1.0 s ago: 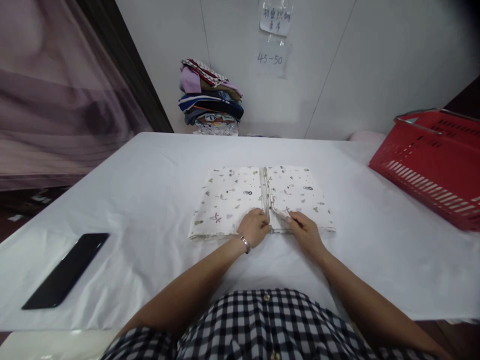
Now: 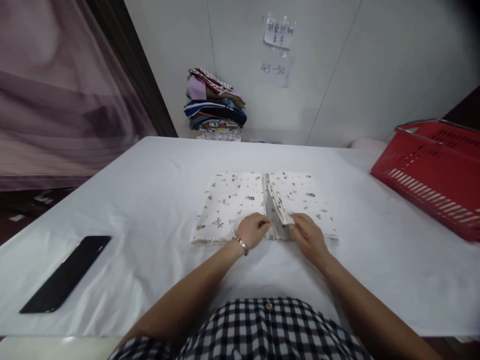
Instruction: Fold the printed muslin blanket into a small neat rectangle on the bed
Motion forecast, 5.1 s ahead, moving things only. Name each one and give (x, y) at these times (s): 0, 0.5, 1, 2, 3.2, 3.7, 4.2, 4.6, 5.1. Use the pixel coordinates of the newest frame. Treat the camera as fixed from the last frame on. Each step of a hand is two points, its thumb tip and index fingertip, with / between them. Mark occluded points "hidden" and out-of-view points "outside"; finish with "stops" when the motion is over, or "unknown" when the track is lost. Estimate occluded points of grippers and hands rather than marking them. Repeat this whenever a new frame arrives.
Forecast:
left hand: (268, 225)/(271, 227) (272, 230)/(274, 230) (270, 214)/(273, 215) (273, 197)/(268, 201) (271, 186)/(268, 187) (271, 181)/(266, 181) (271, 176)/(267, 175) (267, 176)/(264, 175) (271, 180)/(266, 184)
right hand: (294, 225)/(288, 221) (282, 234)/(274, 230) (278, 240)/(271, 233) (281, 236)/(275, 233) stops

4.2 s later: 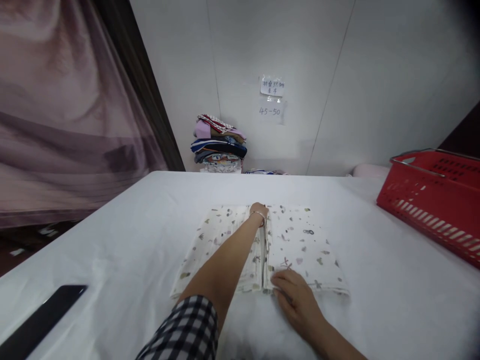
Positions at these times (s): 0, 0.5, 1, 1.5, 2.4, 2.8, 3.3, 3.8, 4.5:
left hand: (270, 210)/(266, 209) (265, 210)/(263, 209) (269, 215)/(264, 219) (270, 237)/(268, 240) (268, 244)/(267, 246) (265, 245)/(266, 243) (268, 246)/(265, 248) (272, 253)/(266, 255) (266, 258)/(263, 264)

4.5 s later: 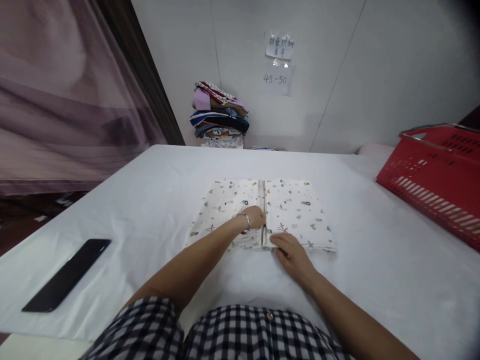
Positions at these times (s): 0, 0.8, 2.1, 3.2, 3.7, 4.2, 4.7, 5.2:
left hand: (264, 223)/(262, 228) (262, 227)/(261, 229) (269, 215)/(263, 216) (268, 197)/(263, 196) (269, 193)/(264, 189) (285, 214)/(282, 202) stops
right hand: (278, 247)/(269, 241) (277, 249)/(267, 241) (275, 251)/(265, 242) (275, 252)/(265, 242) (275, 249)/(266, 240) (303, 254)/(293, 243) (330, 250)/(332, 238) (335, 248)/(331, 235)

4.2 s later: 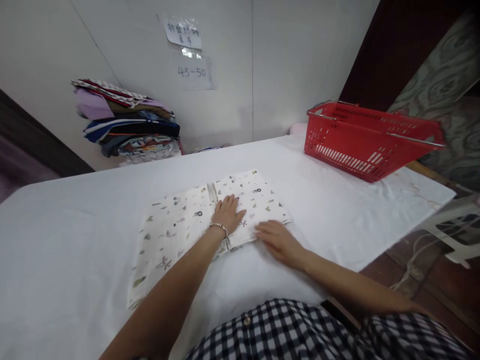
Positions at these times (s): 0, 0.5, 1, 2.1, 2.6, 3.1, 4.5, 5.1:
right hand: (267, 240)/(256, 235) (288, 224)/(287, 213) (290, 221)/(285, 211) (293, 226)/(286, 215) (268, 234)/(268, 214) (257, 209)/(258, 196) (243, 187)/(243, 179) (228, 196)/(227, 188)

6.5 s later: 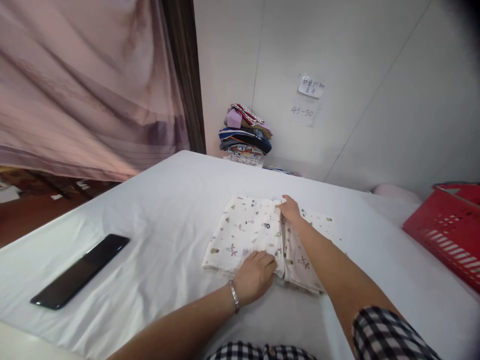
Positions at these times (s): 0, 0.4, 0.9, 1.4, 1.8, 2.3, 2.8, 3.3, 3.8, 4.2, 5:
left hand: (274, 276)/(277, 271) (271, 267)/(276, 266) (278, 273)/(277, 271) (252, 247)/(254, 242) (250, 247)/(251, 243) (240, 237)/(239, 231) (235, 236)/(234, 230) (235, 236)/(233, 225) (240, 236)/(238, 224) (272, 274)/(273, 269) (261, 250)/(253, 261)
right hand: (280, 207)/(282, 197) (284, 210)/(282, 205) (281, 229)/(284, 234) (273, 236)/(282, 244) (276, 240)/(283, 244) (273, 245)/(282, 255) (275, 259)/(284, 266) (275, 264)/(284, 274) (278, 266)/(287, 276) (276, 258)/(281, 268) (277, 243)/(282, 247)

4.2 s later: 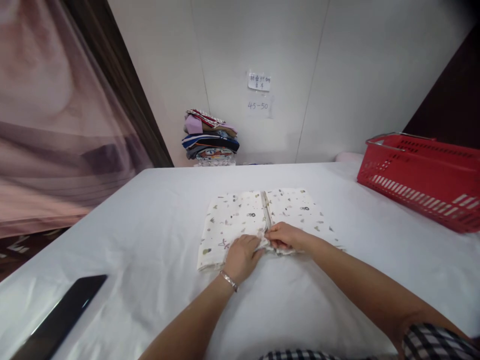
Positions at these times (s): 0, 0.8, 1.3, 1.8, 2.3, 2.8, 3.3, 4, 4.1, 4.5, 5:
left hand: (264, 251)/(264, 247) (249, 234)/(245, 246) (262, 247)/(265, 250) (269, 258)/(273, 251) (241, 242)/(243, 244) (207, 274)/(205, 251) (210, 261)/(212, 247) (204, 268)/(211, 253) (204, 269)/(210, 254) (201, 269)/(210, 251) (240, 244)/(236, 228)
right hand: (265, 237)/(271, 244) (264, 226)/(269, 227) (270, 225)/(272, 228) (266, 219)/(270, 224) (257, 235)/(255, 235) (251, 265)/(242, 247) (250, 259)/(244, 247) (266, 252)/(248, 247) (269, 253)/(249, 247) (269, 251)/(253, 247) (273, 255)/(252, 245)

